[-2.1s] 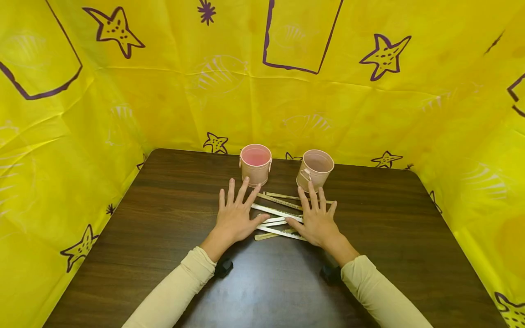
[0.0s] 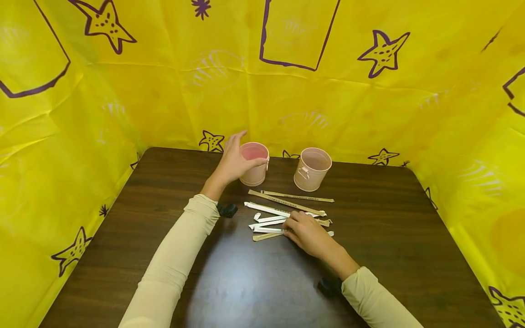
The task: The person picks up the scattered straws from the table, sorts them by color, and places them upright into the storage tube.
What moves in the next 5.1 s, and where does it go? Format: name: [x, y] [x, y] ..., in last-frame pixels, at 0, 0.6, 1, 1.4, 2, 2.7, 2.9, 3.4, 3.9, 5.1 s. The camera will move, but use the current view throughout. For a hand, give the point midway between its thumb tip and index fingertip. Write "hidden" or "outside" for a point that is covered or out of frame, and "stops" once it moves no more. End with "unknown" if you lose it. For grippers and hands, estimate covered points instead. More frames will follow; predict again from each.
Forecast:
white paper-wrapped straw: [284, 231] [284, 231] [287, 216] [292, 192] [299, 153] [285, 126] [276, 132] [269, 141] [272, 149] [272, 150]
right hand: [280, 234] [280, 234] [283, 218] [287, 192] [299, 142] [287, 118] [276, 126] [268, 137] [269, 144] [273, 211]

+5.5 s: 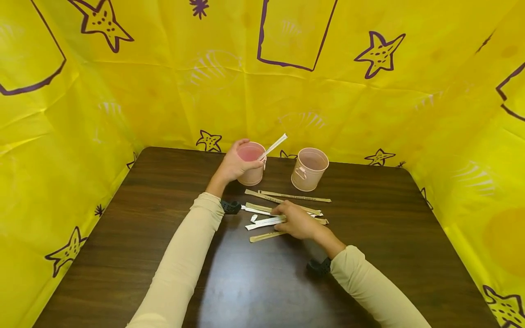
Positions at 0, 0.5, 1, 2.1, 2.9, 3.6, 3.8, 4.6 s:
white paper-wrapped straw: [272, 214] [278, 218] [279, 216] [300, 152] [283, 146] [272, 143] [270, 146] [266, 153]
right hand: [270, 221] [269, 222] [272, 219] [289, 156] [276, 145] [262, 146] [260, 146] [270, 158]

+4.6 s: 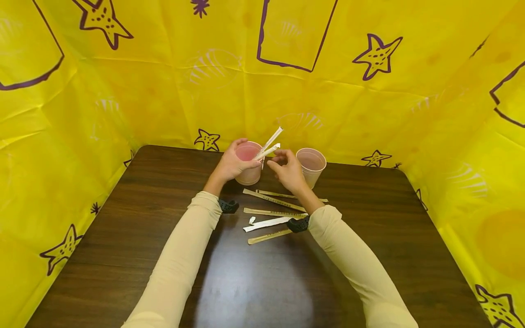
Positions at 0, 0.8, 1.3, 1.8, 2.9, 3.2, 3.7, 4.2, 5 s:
white paper-wrapped straw with bent tip: [279, 219] [279, 219] [279, 219] [280, 220] [284, 213] [286, 216] [287, 215] [295, 188] [298, 152]
right hand: [269, 157] [276, 205] [276, 220] [277, 224] [279, 216] [278, 217] [280, 218] [287, 189] [294, 151]

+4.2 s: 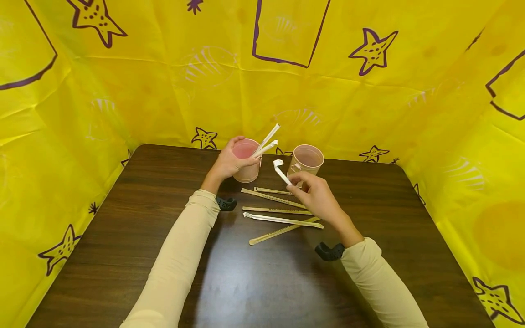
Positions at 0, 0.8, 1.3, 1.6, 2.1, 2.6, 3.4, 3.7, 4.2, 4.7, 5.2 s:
white paper-wrapped straw with bent tip: [291, 185] [293, 148] [275, 142] [267, 141] [263, 141] [261, 145] stops
white paper-wrapped straw: [283, 220] [283, 220] [283, 220] [283, 220] [283, 220] [283, 220] [283, 220] [283, 220] [279, 221] [280, 222] [283, 204]
right hand: [284, 186] [291, 148] [273, 142] [265, 141] [261, 142] [263, 149] [270, 196] [274, 213] [274, 222] [273, 225] [277, 207]

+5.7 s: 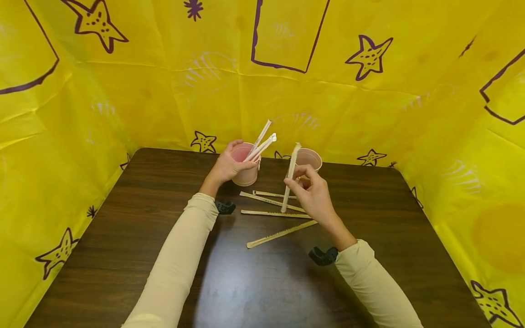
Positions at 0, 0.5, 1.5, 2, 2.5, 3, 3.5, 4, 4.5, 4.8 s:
white paper-wrapped straw: [290, 178] [294, 151] [256, 141] [249, 143] [257, 144] [264, 149] stops
left hand: [246, 152] [246, 152] [246, 152] [245, 152] [246, 152] [245, 152] [246, 153] [245, 143] [297, 149] [312, 153]
right hand: [286, 179] [283, 151] [249, 145] [243, 148] [255, 131] [279, 144] [277, 211] [280, 234] stops

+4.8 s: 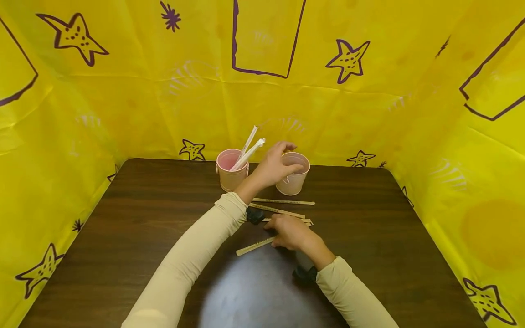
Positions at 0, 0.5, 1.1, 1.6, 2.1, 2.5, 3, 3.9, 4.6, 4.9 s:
brown paper-wrapped straw: [273, 240] [274, 239] [274, 239] [274, 239] [280, 239] [290, 238] [302, 215] [328, 145] [310, 155] [315, 164]
right hand: [266, 239] [266, 240] [265, 239] [265, 240] [275, 243] [284, 244] [295, 219] [322, 146] [306, 156] [309, 154]

